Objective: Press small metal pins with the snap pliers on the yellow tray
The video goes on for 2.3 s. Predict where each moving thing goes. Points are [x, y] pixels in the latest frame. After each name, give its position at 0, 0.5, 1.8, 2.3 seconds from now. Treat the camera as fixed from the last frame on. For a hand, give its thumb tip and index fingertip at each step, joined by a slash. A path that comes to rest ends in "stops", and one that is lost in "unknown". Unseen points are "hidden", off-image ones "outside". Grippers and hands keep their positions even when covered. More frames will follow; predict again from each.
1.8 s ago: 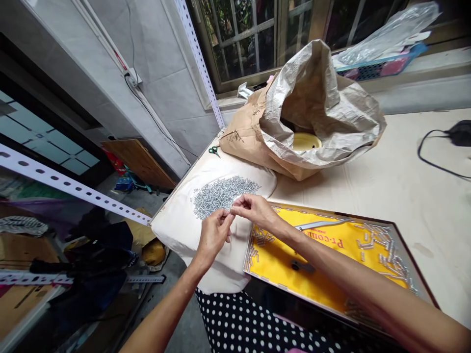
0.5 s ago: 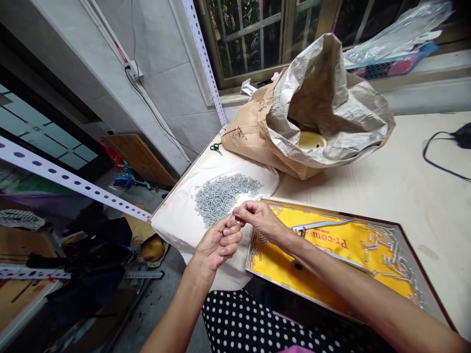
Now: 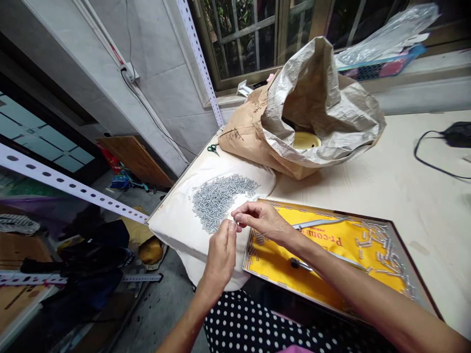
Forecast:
small metal pin: [234, 221] [235, 219] [251, 237] [253, 240]
left hand: [235, 222]/[239, 232] [236, 222]/[237, 236] [248, 229]/[248, 247] [255, 229]/[246, 247]
right hand: [235, 217]/[232, 218] [237, 216]/[241, 222] [253, 240]/[258, 250] [255, 242]/[261, 250]

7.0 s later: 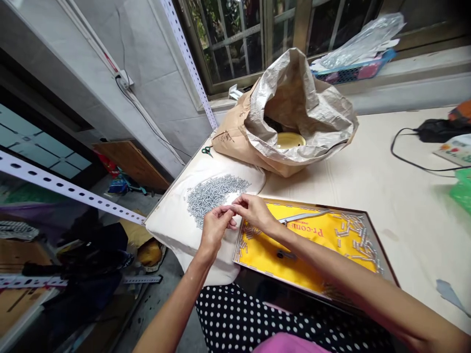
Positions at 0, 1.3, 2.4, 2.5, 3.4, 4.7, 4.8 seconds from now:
silver snap pliers: [296, 224] [318, 230] [339, 231] [344, 232] [357, 236] [352, 240] [346, 236]
small metal pin: [230, 208] [281, 241] [281, 244] [281, 246] [277, 250] hidden hidden
left hand: [238, 210]/[236, 210] [282, 240]/[277, 242] [287, 242]/[276, 245] [286, 243]/[276, 247] [282, 250]/[276, 253] [300, 243]/[298, 236] [301, 245]/[303, 237]
right hand: [232, 206]/[234, 209] [315, 243]/[314, 245] [313, 246]/[310, 251] [315, 247]/[310, 252] [306, 252]/[303, 216] [312, 241]/[310, 235] [309, 245]/[309, 228]

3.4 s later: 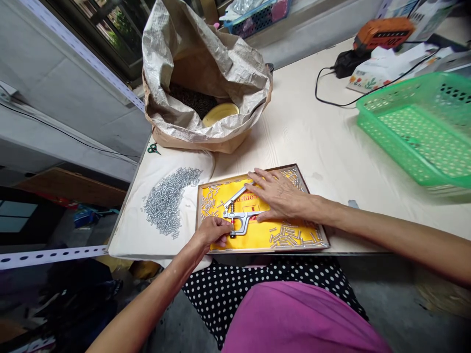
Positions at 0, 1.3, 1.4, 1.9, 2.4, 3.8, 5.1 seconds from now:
left hand: [236, 227]/[232, 231] [250, 214]/[248, 208] [250, 215]/[252, 208] [235, 223]/[239, 217] [169, 218]/[174, 217] [233, 219]/[232, 223] [236, 228]/[233, 236]
right hand: [255, 220]/[247, 189] [260, 208]/[258, 203] [259, 212]/[257, 197] [247, 203]/[252, 202] [256, 216]/[265, 219] [263, 214]/[262, 218] [256, 222]/[250, 195]

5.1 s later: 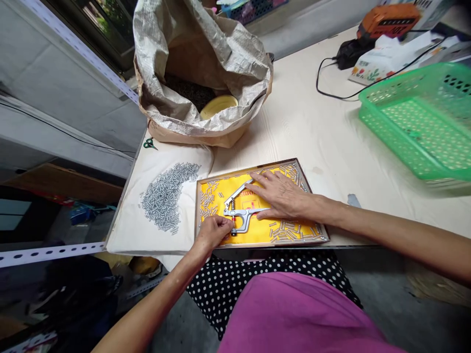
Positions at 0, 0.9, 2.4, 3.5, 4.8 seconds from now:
silver snap pliers: [241, 209] [250, 204] [240, 207] [256, 212] [246, 205]
left hand: [235, 223]/[233, 231] [255, 214]/[252, 188] [240, 218]/[242, 212] [175, 197]/[178, 199] [229, 220]/[232, 220]
right hand: [255, 217]/[249, 191] [264, 215]/[260, 192] [248, 203]/[254, 200] [268, 218]/[276, 222] [262, 211]/[266, 211]

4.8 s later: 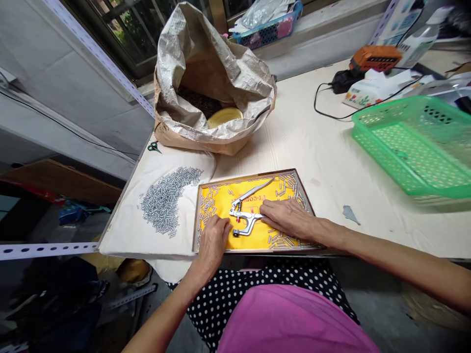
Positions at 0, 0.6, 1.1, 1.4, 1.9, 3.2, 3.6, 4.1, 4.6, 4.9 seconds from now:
silver snap pliers: [247, 211] [243, 214] [242, 214] [242, 215] [242, 216] [241, 217] [241, 218] [241, 219] [241, 221] [244, 217]
small metal pin: hidden [233, 228] [230, 231] [229, 232] hidden [234, 234] [233, 237] [236, 239] [236, 240] hidden
left hand: [229, 225]/[232, 225] [234, 226]/[232, 227] [231, 229]/[229, 234] [228, 230]/[228, 234] [226, 230]/[227, 230] [239, 234]/[233, 238] [239, 236]/[233, 240] [242, 239]/[231, 245] [242, 237]/[229, 247] [245, 230]/[237, 219]
right hand: [263, 217]/[266, 218] [261, 218]/[260, 222] [262, 220]/[260, 222] [261, 218]/[259, 223] [261, 219]/[260, 224] [263, 222]/[259, 227] [259, 226]/[257, 223] [262, 230]/[246, 195] [257, 225]/[253, 199] [257, 224]/[256, 203]

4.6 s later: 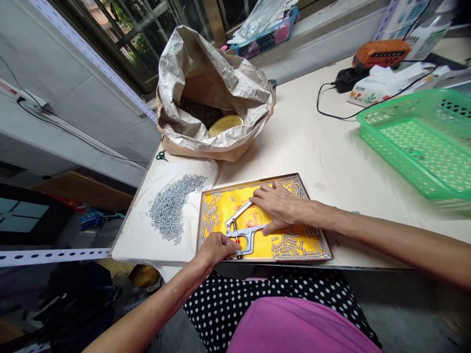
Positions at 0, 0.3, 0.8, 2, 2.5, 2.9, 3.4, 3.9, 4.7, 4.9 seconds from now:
silver snap pliers: [244, 227] [247, 223] [252, 217] [243, 215] [245, 206] [248, 220] [249, 221] [248, 219] [245, 220] [245, 222]
left hand: [245, 244]/[232, 254] [247, 237]/[240, 225] [254, 222]/[253, 214] [232, 230]/[228, 237] [197, 210]/[200, 209] [183, 202]/[186, 204] [186, 200]/[189, 201] [185, 198]/[187, 202] [231, 232]/[229, 233] [236, 235]/[234, 238]
right hand: [260, 231]/[255, 204] [260, 231]/[259, 209] [256, 216]/[257, 213] [256, 218]/[258, 222] [260, 210]/[264, 216] [265, 225]/[267, 231] [264, 225]/[264, 228] [266, 224]/[266, 228] [266, 227]/[260, 231] [266, 230]/[260, 235]

